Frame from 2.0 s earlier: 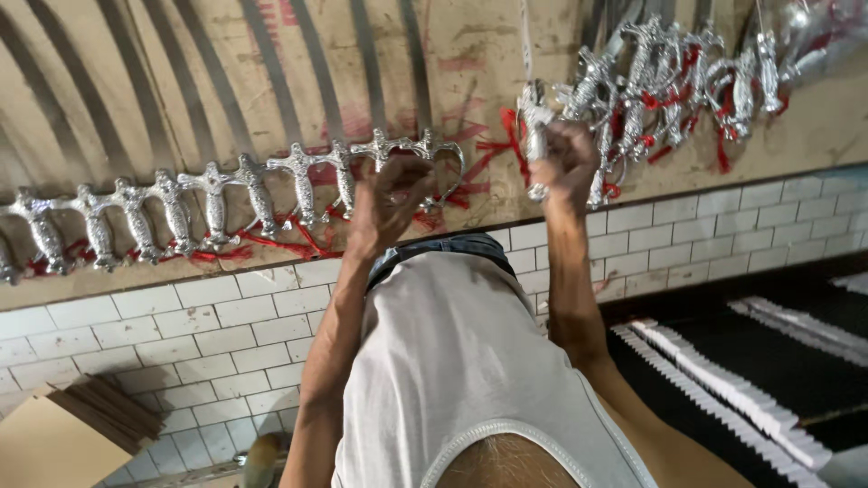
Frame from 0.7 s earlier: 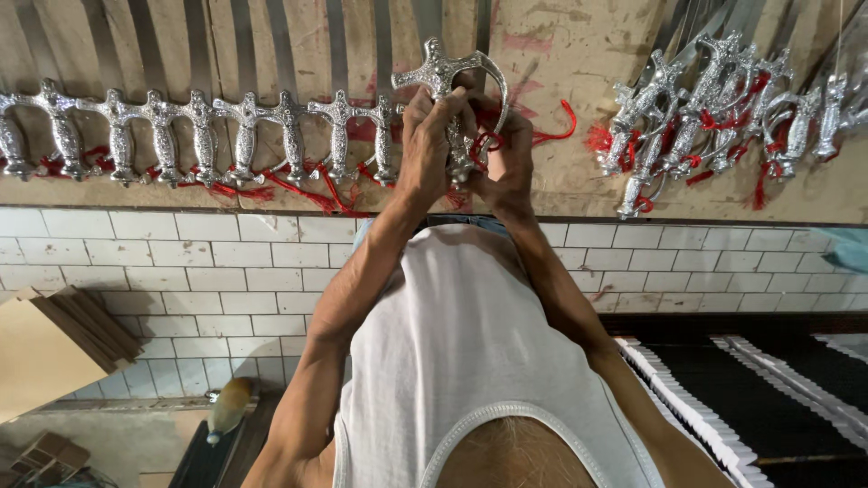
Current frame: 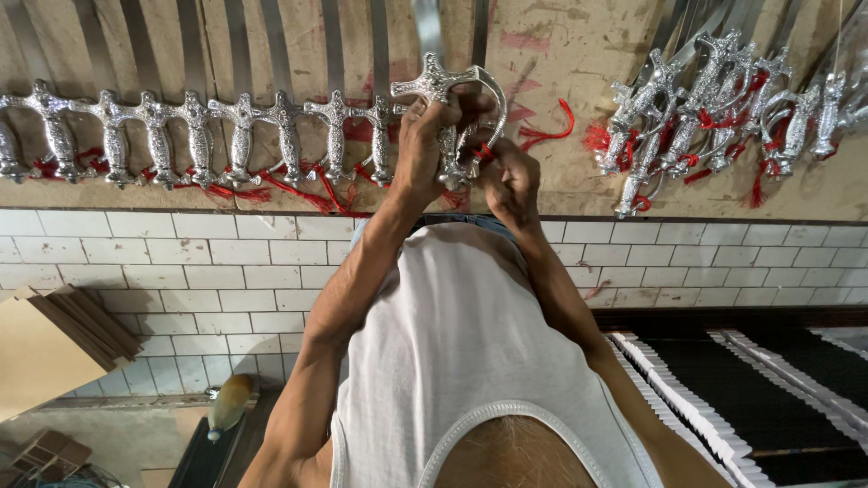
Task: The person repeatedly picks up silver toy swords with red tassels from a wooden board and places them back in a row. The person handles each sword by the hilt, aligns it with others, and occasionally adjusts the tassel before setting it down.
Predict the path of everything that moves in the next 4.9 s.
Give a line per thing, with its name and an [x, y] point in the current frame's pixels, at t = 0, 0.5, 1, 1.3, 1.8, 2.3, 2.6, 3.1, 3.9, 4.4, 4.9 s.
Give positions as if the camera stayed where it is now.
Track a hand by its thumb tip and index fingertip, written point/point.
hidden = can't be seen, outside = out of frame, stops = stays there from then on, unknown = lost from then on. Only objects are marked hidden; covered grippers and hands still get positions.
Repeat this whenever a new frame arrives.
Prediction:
silver toy sword with red tassel: [434, 81] [445, 89] [476, 105] [493, 116] [508, 130] [511, 115] [512, 114] [515, 125] [512, 114] [512, 121] [507, 122]
left hand: [449, 113]/[465, 102] [458, 120]/[481, 113] [490, 126]/[507, 143] [511, 134]/[510, 151] [448, 164]/[435, 139] [470, 171]/[483, 141] [472, 181]/[487, 144] [467, 190]/[483, 162] [459, 177]/[451, 142] [472, 187]/[487, 159] [472, 183]/[478, 144]
right hand: [486, 154]/[479, 135] [497, 165]/[478, 155] [516, 217]/[508, 210] [560, 153]/[576, 129] [561, 93]/[570, 69] [488, 116]/[516, 67] [493, 115]/[519, 66] [500, 129]/[521, 84] [484, 119]/[479, 104] [493, 126]/[508, 89] [492, 123]/[504, 86]

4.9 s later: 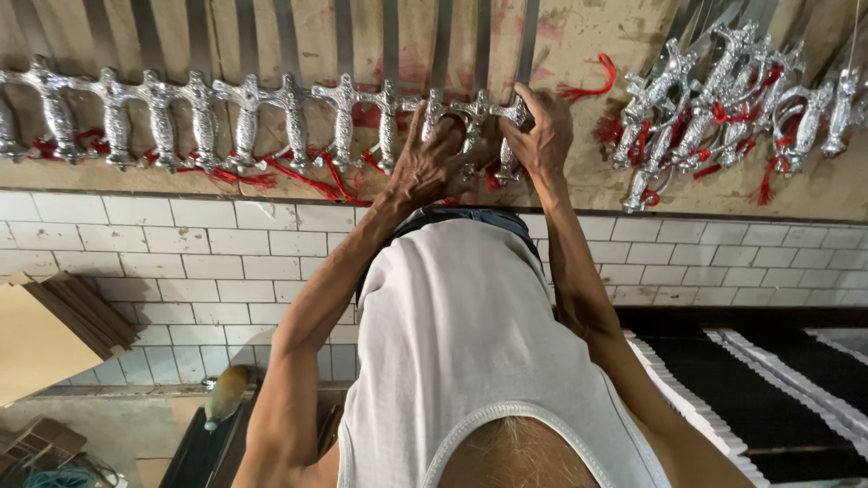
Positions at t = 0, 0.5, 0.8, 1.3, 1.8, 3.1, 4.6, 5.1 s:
left hand: [480, 173]/[487, 133] [480, 117]/[459, 62] [476, 122]/[455, 66] [488, 134]/[516, 121] [491, 134]/[502, 126] [255, 81]/[213, 46] [201, 74]/[125, 36] [211, 82]/[168, 37]
right hand: [501, 113]/[516, 74] [502, 114]/[513, 69] [501, 111]/[515, 66] [507, 112]/[521, 73] [497, 106]/[514, 63] [288, 65]/[283, 29] outside unknown

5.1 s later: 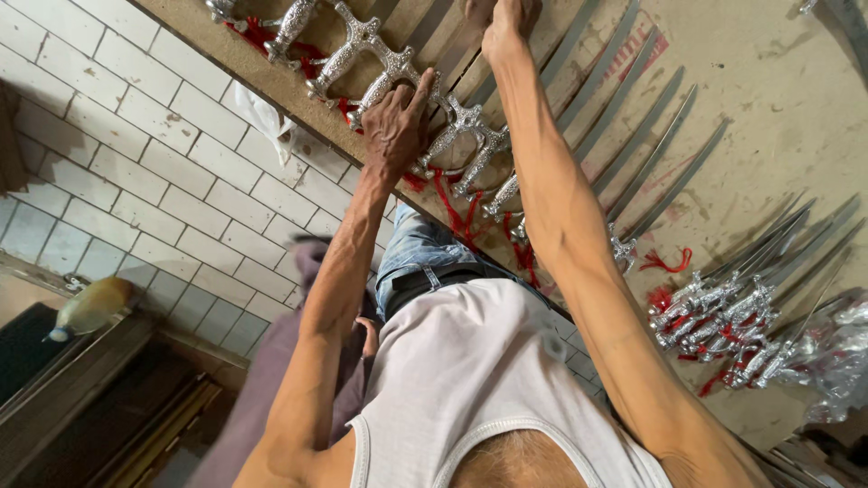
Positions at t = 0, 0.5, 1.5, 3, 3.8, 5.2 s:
left hand: [432, 82]/[442, 37] [445, 94]/[440, 43] [369, 5]/outside [554, 276]/[602, 219] [530, 268]/[575, 237] [638, 251]/[626, 248]

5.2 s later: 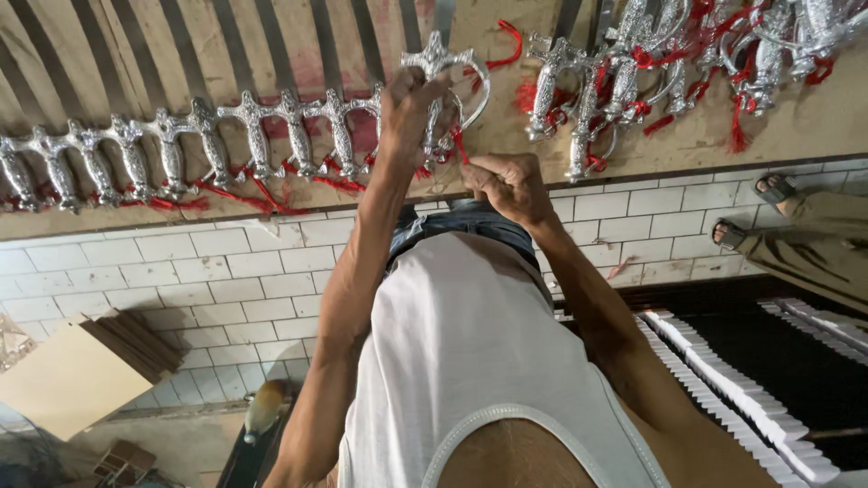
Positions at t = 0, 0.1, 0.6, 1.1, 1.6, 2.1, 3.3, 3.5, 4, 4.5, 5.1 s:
silver toy sword with red tassel: [435, 58] [428, 63] [428, 93] [477, 80] [460, 103] [464, 109] stops
silver toy sword with red tassel: hidden hidden hidden hidden hidden hidden hidden hidden [562, 51] [421, 101] [391, 87]
left hand: [443, 75]/[436, 83] [440, 75]/[432, 83] [452, 99]/[425, 83] [435, 165]/[438, 144] [433, 169]/[440, 159] [448, 172]/[449, 155] [449, 173]/[445, 156] [449, 175]/[445, 160] [474, 164]/[466, 144] [436, 107]/[455, 90] [396, 90]/[434, 82]
right hand: [478, 170]/[466, 167] [485, 167]/[474, 164] [511, 56]/[501, 47] [473, 119]/[483, 69] [461, 135]/[468, 83] [465, 138]/[474, 86] [462, 136]/[470, 87] [461, 138]/[471, 90] [546, 73]/[561, 89] [500, 136]/[493, 123] [469, 163]/[453, 152]

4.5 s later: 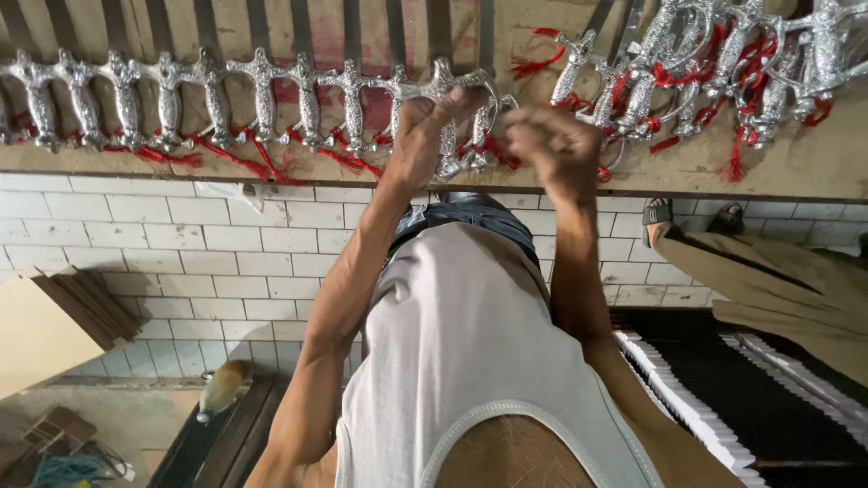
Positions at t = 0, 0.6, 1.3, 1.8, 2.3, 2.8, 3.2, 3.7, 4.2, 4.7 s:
silver toy sword with red tassel: [442, 85] [414, 68] [412, 66] [424, 69] [437, 60] [509, 104] [514, 112] [513, 109] [555, 96] [562, 100]
left hand: [459, 92]/[478, 80] [423, 68]/[460, 67] [425, 72]/[458, 74] [434, 75]/[467, 79] [448, 64]/[478, 72] [523, 126]/[504, 132] [501, 182]/[510, 135] [482, 171]/[489, 151] [496, 176]/[504, 146] [495, 164]/[508, 144]
right hand: [518, 130]/[511, 117] [480, 156]/[466, 143] [480, 150]/[467, 143] [474, 143]/[463, 135] [496, 179]/[489, 173] [550, 119]/[564, 93] [559, 105]/[558, 90] [496, 151]/[521, 122] [543, 132]/[558, 106] [544, 136]/[567, 100]

